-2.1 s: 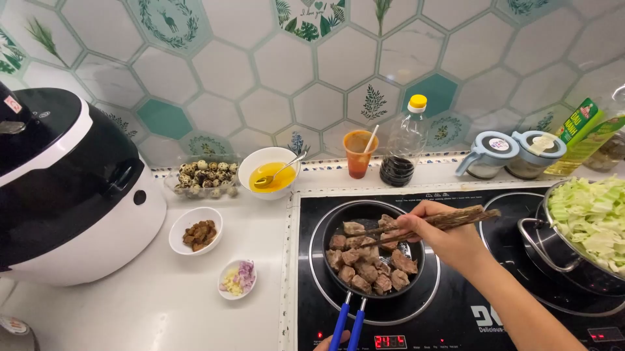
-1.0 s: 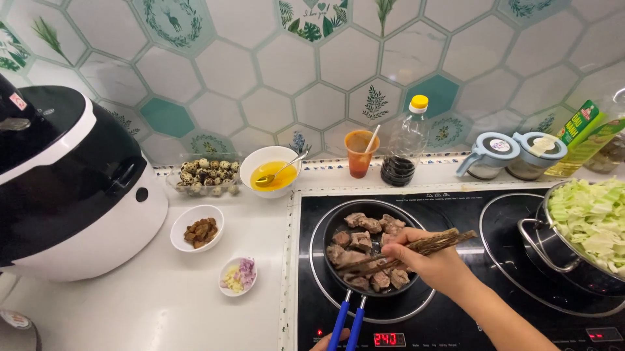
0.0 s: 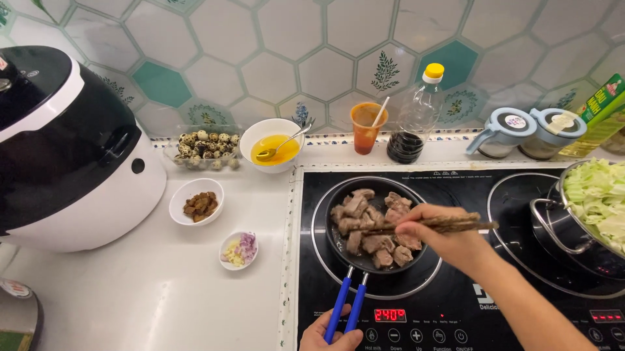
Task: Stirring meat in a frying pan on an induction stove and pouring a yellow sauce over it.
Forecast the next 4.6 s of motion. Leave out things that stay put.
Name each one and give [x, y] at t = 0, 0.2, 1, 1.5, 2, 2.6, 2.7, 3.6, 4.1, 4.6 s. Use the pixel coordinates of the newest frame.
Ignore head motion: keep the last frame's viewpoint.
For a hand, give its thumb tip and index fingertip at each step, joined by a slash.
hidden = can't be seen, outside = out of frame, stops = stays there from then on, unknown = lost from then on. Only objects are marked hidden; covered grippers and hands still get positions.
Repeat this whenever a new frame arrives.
wooden chopsticks: [426, 226] [467, 194] [468, 210] [451, 249] [452, 247] [448, 252] [468, 231] [468, 236] [469, 260] [492, 217]
right hand: [401, 230]/[398, 229] [437, 188]/[436, 196] [438, 204]/[435, 211] [430, 240]/[426, 245] [420, 242]/[422, 239] [417, 247]/[420, 245] [445, 218]/[441, 227] [451, 214]/[444, 241] [429, 252]/[438, 254] [469, 200]/[467, 220]

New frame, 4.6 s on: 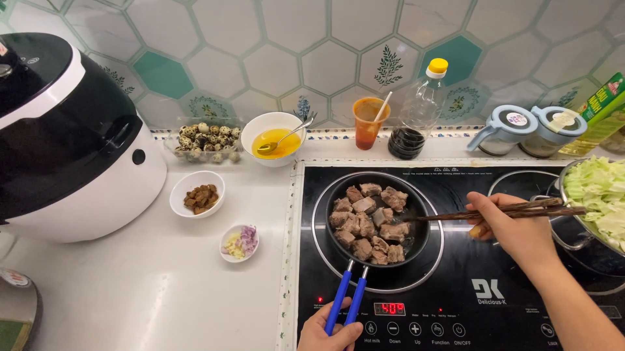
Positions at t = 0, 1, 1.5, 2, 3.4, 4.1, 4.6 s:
wooden chopsticks: [493, 212] [459, 216] [464, 197] [428, 198] [428, 182] [437, 196] [458, 203]
right hand: [470, 195]/[468, 214] [425, 227]/[429, 228] [439, 192]/[441, 199] [405, 186]/[407, 201] [414, 163]/[411, 180] [416, 188]/[420, 200] [432, 199]/[427, 201]

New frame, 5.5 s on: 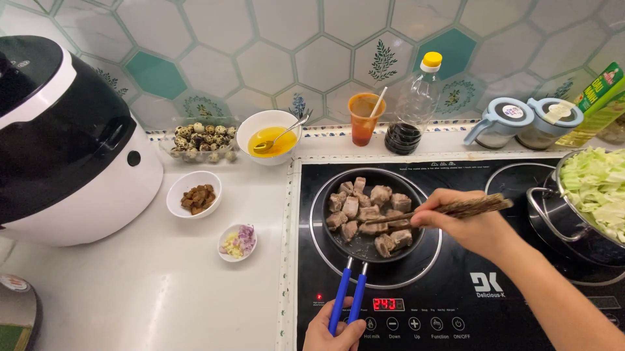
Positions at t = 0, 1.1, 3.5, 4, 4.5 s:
wooden chopsticks: [437, 213] [465, 192] [415, 216] [434, 196] [428, 219]
right hand: [416, 219]/[416, 219] [438, 177]/[444, 201] [396, 215]/[401, 220] [414, 189]/[417, 200] [409, 219]/[411, 224]

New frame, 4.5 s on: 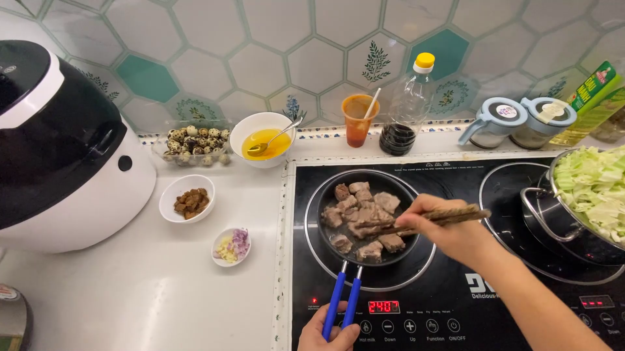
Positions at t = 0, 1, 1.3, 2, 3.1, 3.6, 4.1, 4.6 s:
wooden chopsticks: [422, 221] [452, 190] [441, 192] [443, 174] [425, 174] [400, 199] [415, 185] [425, 199]
right hand: [402, 222]/[405, 227] [435, 174]/[435, 190] [416, 185]/[424, 198] [416, 167]/[417, 178] [402, 167]/[406, 178] [374, 194]/[379, 206] [389, 177]/[394, 191] [406, 198]/[406, 201]

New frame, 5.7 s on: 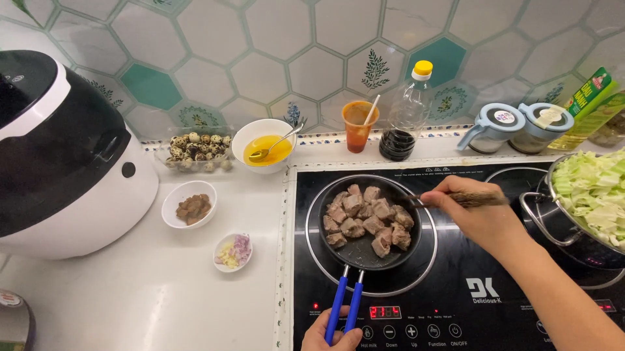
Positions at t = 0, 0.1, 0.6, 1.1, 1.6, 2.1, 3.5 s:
wooden chopsticks: [454, 200] [444, 207] [437, 224] [450, 215] [417, 221] [426, 185] [406, 221]
right hand: [426, 200]/[428, 208] [420, 205]/[427, 218] [415, 226]/[416, 231] [427, 208]/[430, 223] [408, 224]/[406, 225] [402, 183]/[406, 192] [384, 219]/[393, 226]

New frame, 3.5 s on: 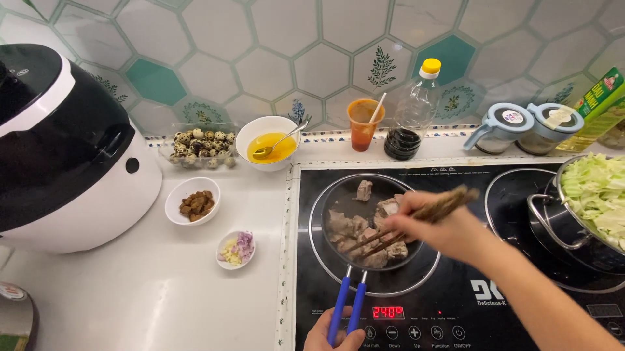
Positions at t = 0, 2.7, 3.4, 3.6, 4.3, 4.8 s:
wooden chopsticks: [412, 222] [455, 211] [430, 266] [434, 254] [448, 185] [443, 199]
right hand: [390, 221]/[399, 227] [426, 201]/[441, 221] [398, 263]/[409, 263] [406, 260]/[408, 251] [429, 175]/[433, 182] [410, 200]/[420, 209]

